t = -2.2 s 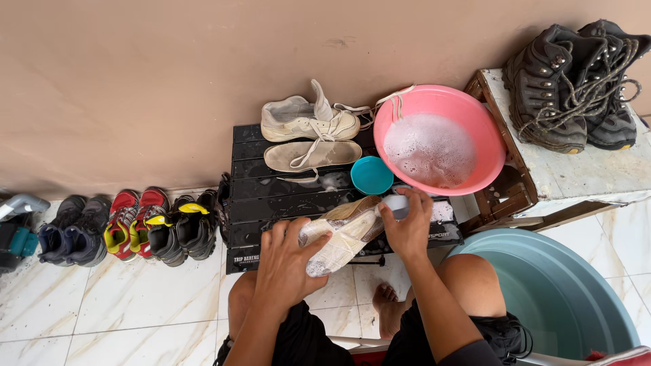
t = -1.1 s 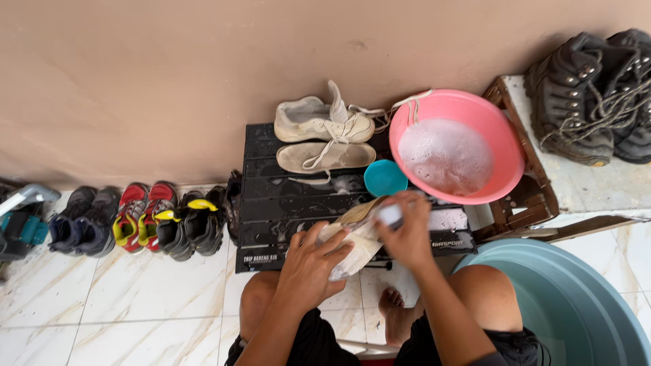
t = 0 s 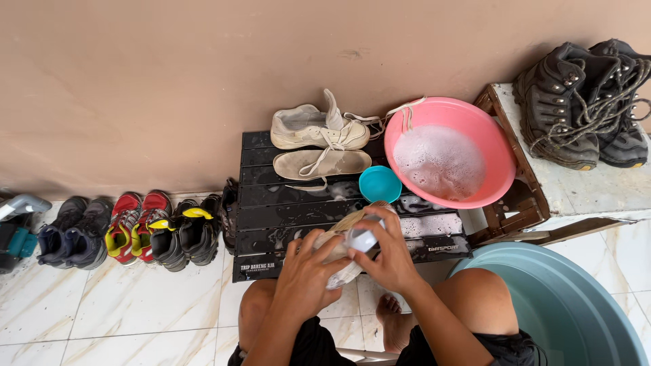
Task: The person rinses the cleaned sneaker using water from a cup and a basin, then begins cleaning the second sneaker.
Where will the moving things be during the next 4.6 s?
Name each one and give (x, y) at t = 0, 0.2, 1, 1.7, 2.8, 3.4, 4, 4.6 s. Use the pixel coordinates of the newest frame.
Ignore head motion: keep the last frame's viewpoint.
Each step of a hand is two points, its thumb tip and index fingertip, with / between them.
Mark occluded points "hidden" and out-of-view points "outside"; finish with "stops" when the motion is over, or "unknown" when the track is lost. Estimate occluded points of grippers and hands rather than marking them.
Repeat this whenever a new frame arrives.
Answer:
cream sneaker without laces: (338, 249) (345, 245) (350, 242) (348, 244) (348, 243) (349, 247) (339, 242) (337, 237)
white scrub brush: (362, 237) (379, 214) (382, 201) (379, 207) (385, 200) (381, 201) (369, 220) (369, 234)
left hand: (337, 289)/(350, 261) (339, 291)/(348, 260) (341, 290)/(348, 259) (338, 289)/(344, 265) (335, 294)/(344, 262) (335, 298)/(344, 264) (334, 288)/(338, 259) (328, 279)/(332, 250)
right hand: (349, 249)/(355, 229) (369, 219)/(377, 198) (373, 206)/(378, 190) (368, 213)/(375, 196) (375, 204)/(379, 188) (372, 207)/(374, 193) (361, 230)/(360, 218) (358, 248)/(369, 236)

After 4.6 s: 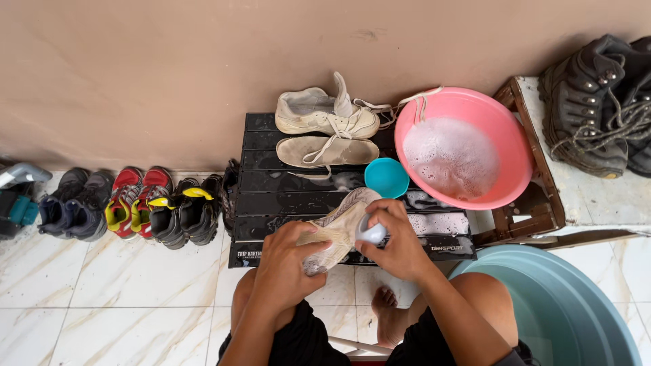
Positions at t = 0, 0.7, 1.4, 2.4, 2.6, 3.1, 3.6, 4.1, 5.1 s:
white scrub brush: (370, 231) (392, 202) (373, 231) (386, 204) (368, 230) (360, 235) (378, 213) (388, 202) (369, 227)
right hand: (358, 245)/(370, 233) (381, 205)/(393, 196) (356, 242)/(368, 232) (375, 207)/(387, 199) (360, 229)/(371, 219) (345, 250)/(360, 239) (366, 216)/(378, 210) (375, 201)/(392, 196) (357, 246)/(371, 232)

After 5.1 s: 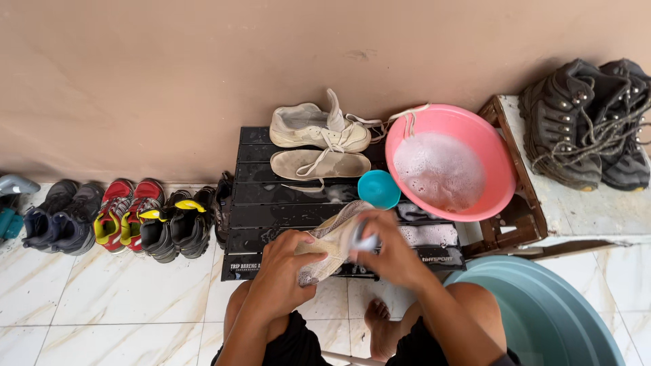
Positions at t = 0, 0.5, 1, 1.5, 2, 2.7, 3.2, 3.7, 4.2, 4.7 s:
cream sneaker without laces: (333, 243) (333, 241) (335, 237) (330, 241) (329, 244) (338, 246) (339, 245) (340, 245) (317, 243) (309, 248)
white scrub brush: (363, 239) (376, 225) (383, 217) (361, 237) (337, 252) (371, 221) (377, 218) (380, 220) (378, 233) (359, 228)
left hand: (313, 287)/(326, 258) (314, 286)/(326, 256) (314, 283)/(327, 253) (314, 283)/(326, 253) (308, 286)/(320, 272) (324, 288)/(334, 264) (326, 288)/(335, 265) (325, 289)/(335, 266) (333, 273)/(338, 230) (331, 267)/(349, 242)
right hand: (351, 258)/(365, 244) (362, 234)/(374, 227) (370, 222)/(385, 216) (349, 248)/(362, 235) (322, 269)/(336, 253) (356, 225)/(370, 217) (363, 221)/(380, 215) (366, 224)/(376, 217) (364, 228)/(375, 232) (347, 230)/(359, 227)

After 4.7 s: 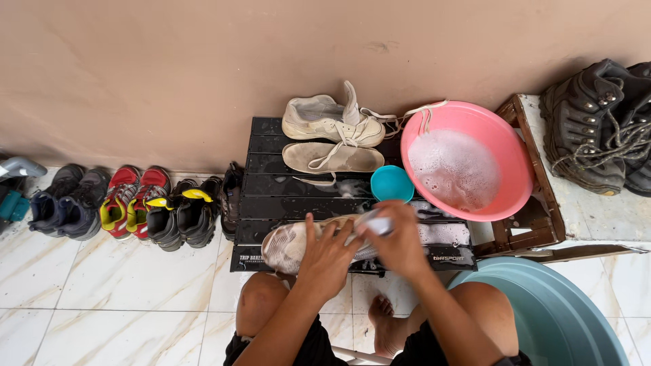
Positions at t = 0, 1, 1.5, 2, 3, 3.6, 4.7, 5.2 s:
cream sneaker without laces: (320, 242) (317, 228) (315, 228) (331, 228) (323, 229) (332, 228) (335, 230) (334, 235)
white scrub brush: (375, 224) hidden hidden hidden (428, 228) stops
teal plastic cup: (392, 184) (392, 184) (375, 185) (379, 180) (319, 195) (341, 183) (384, 202) (373, 219)
left hand: (343, 262)/(362, 238) (325, 248)/(337, 216) (334, 248)/(329, 211) (347, 248)/(341, 211) (343, 245)/(311, 207) (339, 225)/(305, 200) (331, 260)/(326, 211) (315, 222)/(292, 203)
right hand: (360, 225)/(373, 222) (397, 193)/(403, 185) (390, 197)/(388, 195) (397, 194)/(393, 187) (356, 199)/(347, 196) (374, 191)/(366, 161) (390, 209)/(395, 195) (376, 222)/(375, 213)

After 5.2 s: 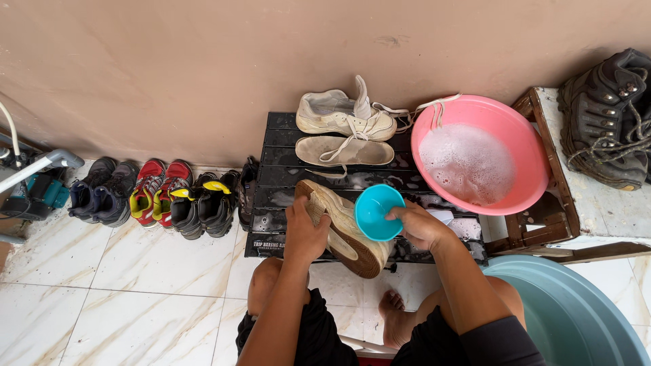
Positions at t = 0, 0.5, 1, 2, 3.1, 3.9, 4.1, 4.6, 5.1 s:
cream sneaker without laces: (344, 229) (355, 223) (360, 217) (358, 221) (172, 269) (172, 269) (323, 217) (357, 222) (367, 229)
teal plastic cup: (380, 211) (391, 222) (401, 196) (430, 174) (418, 230) (475, 210) (450, 201) (370, 169) (373, 173)
left hand: (325, 214)/(305, 197) (361, 232)/(342, 205) (366, 270)/(342, 209) (332, 240)/(334, 197) (409, 224)/(407, 225) (341, 212)/(345, 191) (318, 249)/(311, 194) (330, 252)/(341, 202) (330, 258)/(336, 211)
right hand: (386, 216)/(385, 209) (412, 221)/(405, 207) (412, 202)/(415, 182) (426, 187)/(424, 162) (409, 234)/(415, 214) (509, 218)/(490, 199) (478, 211)/(465, 189) (396, 179)/(390, 157) (395, 183)/(384, 164)

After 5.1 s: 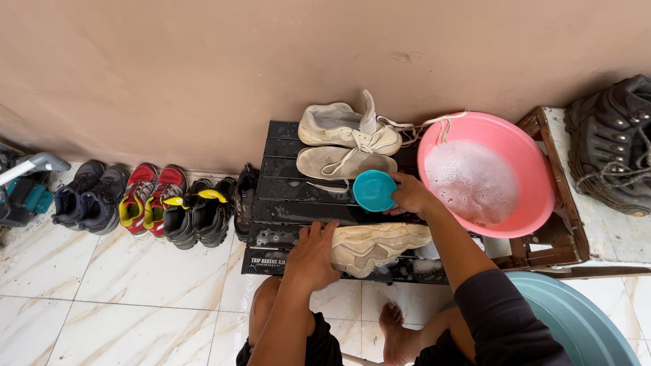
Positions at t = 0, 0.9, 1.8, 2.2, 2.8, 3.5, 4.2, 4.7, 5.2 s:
cream sneaker without laces: (368, 246) (368, 244) (377, 236) (397, 251) (388, 263) (386, 257) (388, 237) (385, 236) (387, 245)
white scrub brush: (428, 250) (428, 250) (453, 250) (482, 207) (445, 250) (448, 295) (374, 271) (379, 244) (399, 243)
teal plastic cup: (375, 190) (316, 182) (329, 188) stops
left hand: (329, 276)/(335, 225) (344, 272)/(340, 222) (349, 262)/(342, 222) (383, 294)/(360, 242) (393, 276)/(365, 229) (382, 297)/(358, 250) (392, 283)/(363, 246) (386, 283)/(359, 250) (382, 285)/(364, 253)
right hand: (395, 196)/(383, 176) (351, 182)/(352, 161) (448, 244)/(444, 246) (459, 205)/(477, 198) (400, 235)/(404, 197) (381, 247)/(388, 211) (370, 269)/(361, 243) (373, 254)/(365, 234) (384, 238)/(386, 217)

